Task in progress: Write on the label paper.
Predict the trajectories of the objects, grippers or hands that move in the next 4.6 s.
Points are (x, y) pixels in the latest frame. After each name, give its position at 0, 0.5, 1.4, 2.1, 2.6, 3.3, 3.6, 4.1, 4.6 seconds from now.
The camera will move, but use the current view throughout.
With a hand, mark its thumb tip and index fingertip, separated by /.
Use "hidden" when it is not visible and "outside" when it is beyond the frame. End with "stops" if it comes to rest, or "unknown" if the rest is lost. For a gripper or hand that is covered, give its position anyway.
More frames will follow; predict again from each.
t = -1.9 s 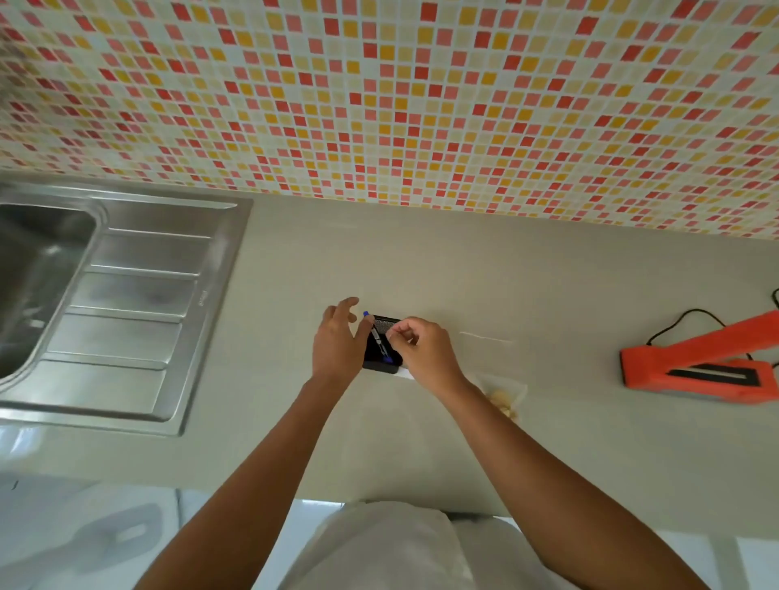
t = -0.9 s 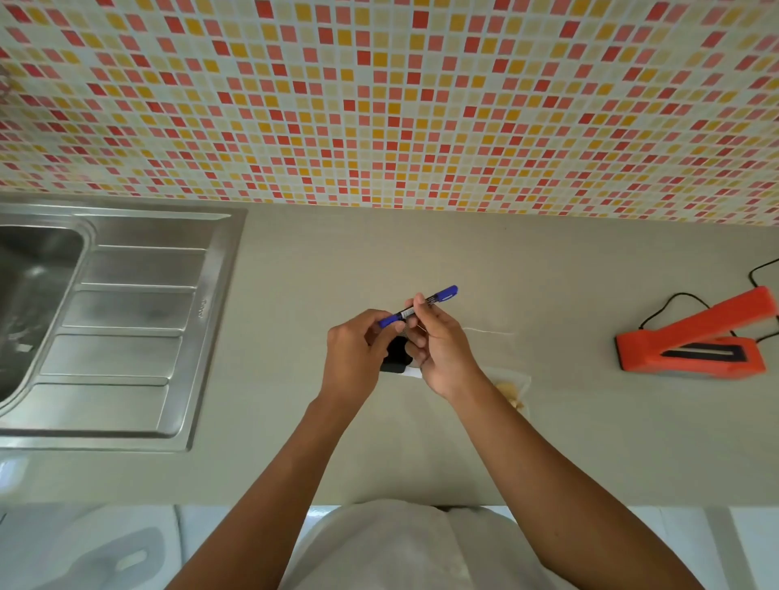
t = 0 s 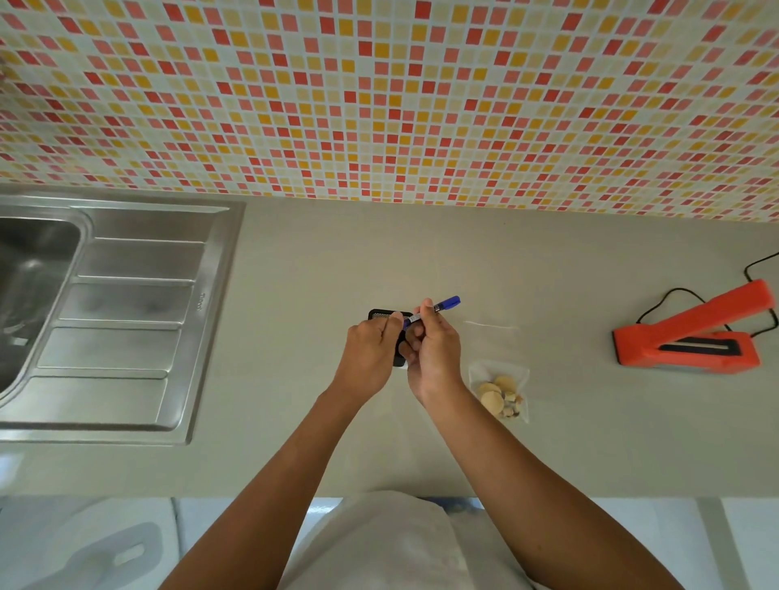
blue marker pen: (430, 311) (468, 305) (426, 350) (425, 354) (435, 368) (434, 374) (433, 373) (452, 360) (436, 366)
small blue marker cap: (405, 324) (374, 363) (362, 382) stops
small white label: (412, 365) (412, 365) (413, 364) (400, 375) (412, 373) (410, 379) stops
left hand: (394, 315)/(399, 349) (376, 362)/(378, 369) (351, 385)/(358, 386) (396, 386)/(391, 378) (416, 386)/(409, 373) (415, 377)/(405, 384) (417, 375)/(406, 382) (402, 381)/(401, 395) (402, 377)/(395, 389)
right hand: (425, 303)/(413, 315) (460, 301)/(456, 309) (419, 368)/(421, 354) (419, 361)/(419, 372) (414, 378)/(422, 375) (414, 375)/(416, 378) (413, 374)/(415, 379) (446, 348)/(426, 360) (420, 358)/(418, 373)

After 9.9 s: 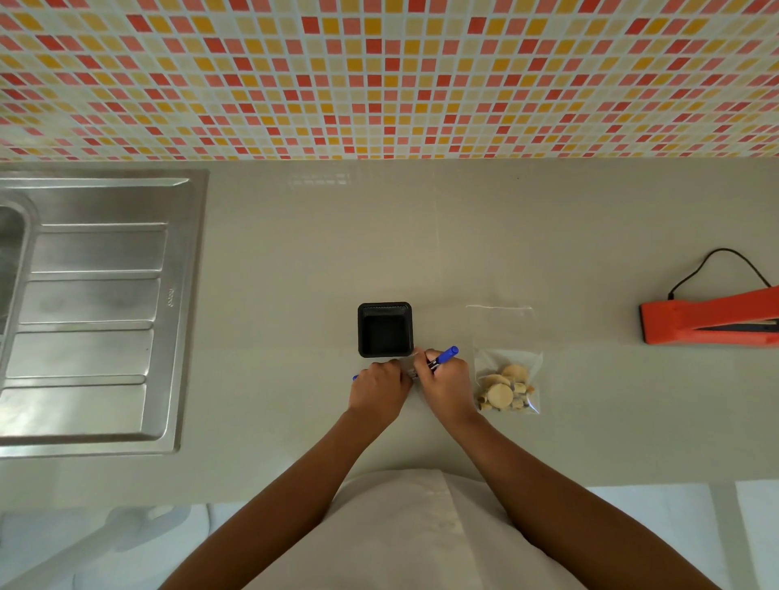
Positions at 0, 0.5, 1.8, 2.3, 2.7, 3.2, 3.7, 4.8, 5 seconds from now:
blue marker pen: (436, 361) (439, 364) (440, 365) (439, 362) (436, 362) (438, 361) (438, 371) (352, 386) (361, 372)
small blue marker cap: (355, 377) (355, 377) (355, 381) (391, 375) (402, 374) (402, 372) (405, 381) hidden hidden
small white label: (414, 375) (414, 375) (408, 376) (407, 380) hidden hidden hidden (432, 365) (437, 374)
left hand: (400, 370)/(393, 374) (400, 367)/(393, 377) (360, 380)/(355, 379) (386, 381)/(390, 377) (394, 382)/(398, 375) (396, 375)/(405, 375) (398, 381)/(405, 384) (357, 309)/(360, 317) (361, 317)/(366, 323)
right hand: (419, 354)/(427, 379) (423, 354)/(431, 380) (422, 350)/(413, 366) (430, 342)/(413, 370) (435, 341)/(412, 368) (429, 343)/(419, 372) (422, 351)/(423, 365) (439, 380)/(425, 363) (449, 386)/(432, 365)

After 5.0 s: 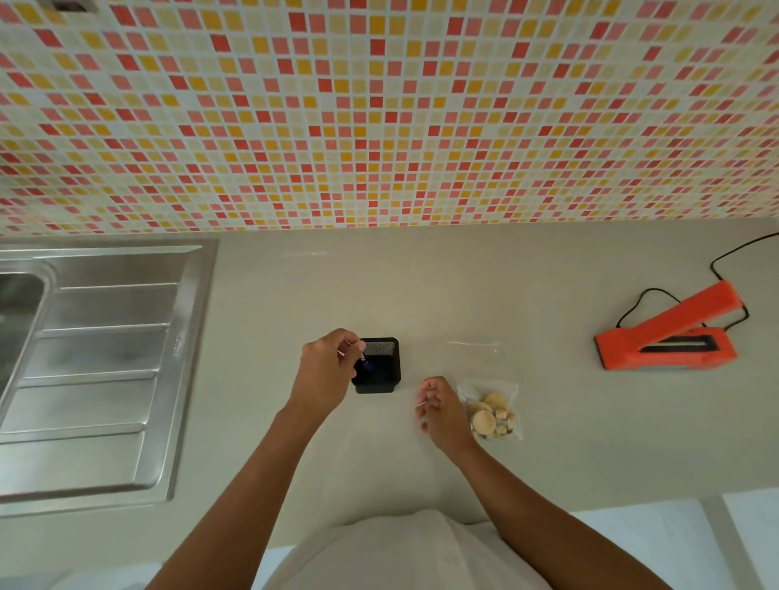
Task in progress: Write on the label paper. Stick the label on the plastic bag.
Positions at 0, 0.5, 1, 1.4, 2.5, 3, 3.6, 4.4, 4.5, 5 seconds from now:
small white label: (425, 404) (426, 409) (421, 412) (422, 409) (433, 370) (429, 369) (428, 369) (464, 390) (469, 396) (492, 400)
white label backing paper: hidden hidden hidden hidden (428, 366) (425, 364) (422, 363) (397, 402) (397, 399) (480, 233)
left hand: (356, 344)/(360, 349) (359, 344)/(349, 338) (407, 416)/(408, 419) (415, 409)/(417, 414) (425, 382)/(429, 381) (421, 378)/(427, 379) (418, 372)/(424, 377) (395, 412)/(396, 422) (391, 412)/(398, 422) (429, 405)/(431, 417)
right hand: (437, 415)/(420, 396) (441, 411)/(427, 393) (446, 415)/(434, 397) (447, 416)/(436, 397) (445, 368)/(446, 364) (440, 367)/(441, 363) (431, 372)/(426, 369) (469, 394)/(463, 394) (474, 401)/(469, 401) (497, 406)/(492, 406)

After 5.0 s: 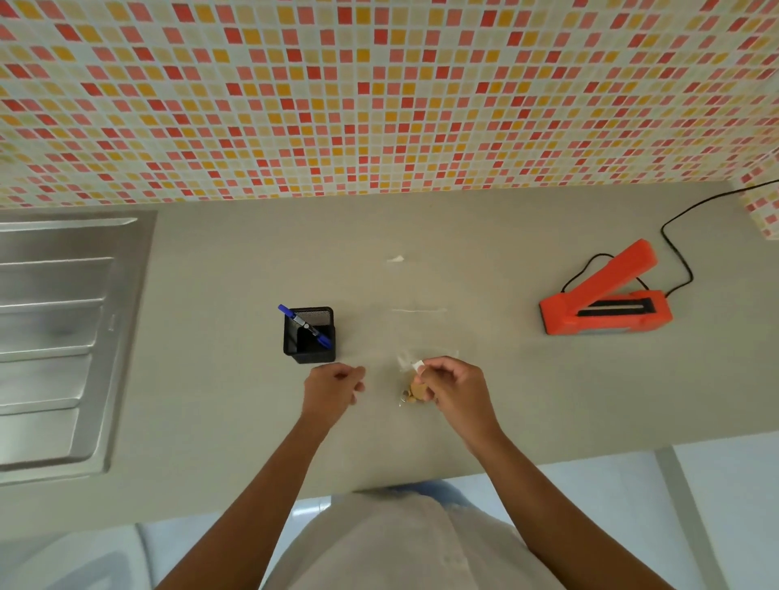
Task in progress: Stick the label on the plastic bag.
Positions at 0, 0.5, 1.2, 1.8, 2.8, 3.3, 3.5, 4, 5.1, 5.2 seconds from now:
small white label: (417, 365) (426, 350) (430, 350) (427, 348) (424, 348) (427, 347) (427, 347) (427, 349) (410, 272) (410, 270)
clear plastic bag of biscuits: (424, 358) (424, 358) (424, 358) (424, 358) (424, 358) (424, 358) (426, 351) (426, 354) (411, 277) (412, 275)
left hand: (362, 372)/(364, 384) (426, 346)/(431, 354) (419, 348)/(425, 353) (420, 345)/(421, 345) (419, 342)/(418, 344) (415, 341)/(398, 341) (416, 342)/(393, 333) (403, 347)/(391, 340) (396, 272)/(378, 269) (400, 276)/(377, 269)
right hand: (423, 370)/(417, 371) (432, 354)/(427, 348) (429, 349)/(432, 345) (430, 345)/(432, 343) (430, 346)/(430, 346) (434, 345)/(448, 344) (440, 345)/(454, 342) (450, 355)/(455, 354) (432, 278)/(435, 278) (434, 279)/(437, 277)

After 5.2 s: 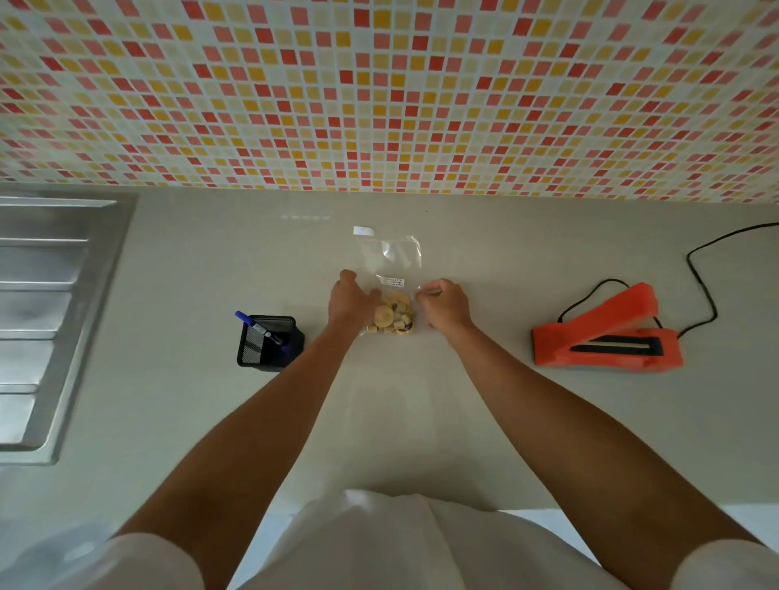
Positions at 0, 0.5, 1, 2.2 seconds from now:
orange heat sealer: (606, 342) (606, 342) (606, 342) (590, 281)
left hand: (377, 288)/(355, 277) (431, 342)/(427, 316) (552, 385)/(535, 339) (561, 311)/(540, 280)
right hand: (415, 294)/(419, 291) (452, 328)/(451, 324) (630, 383)/(628, 383) (641, 298)/(633, 306)

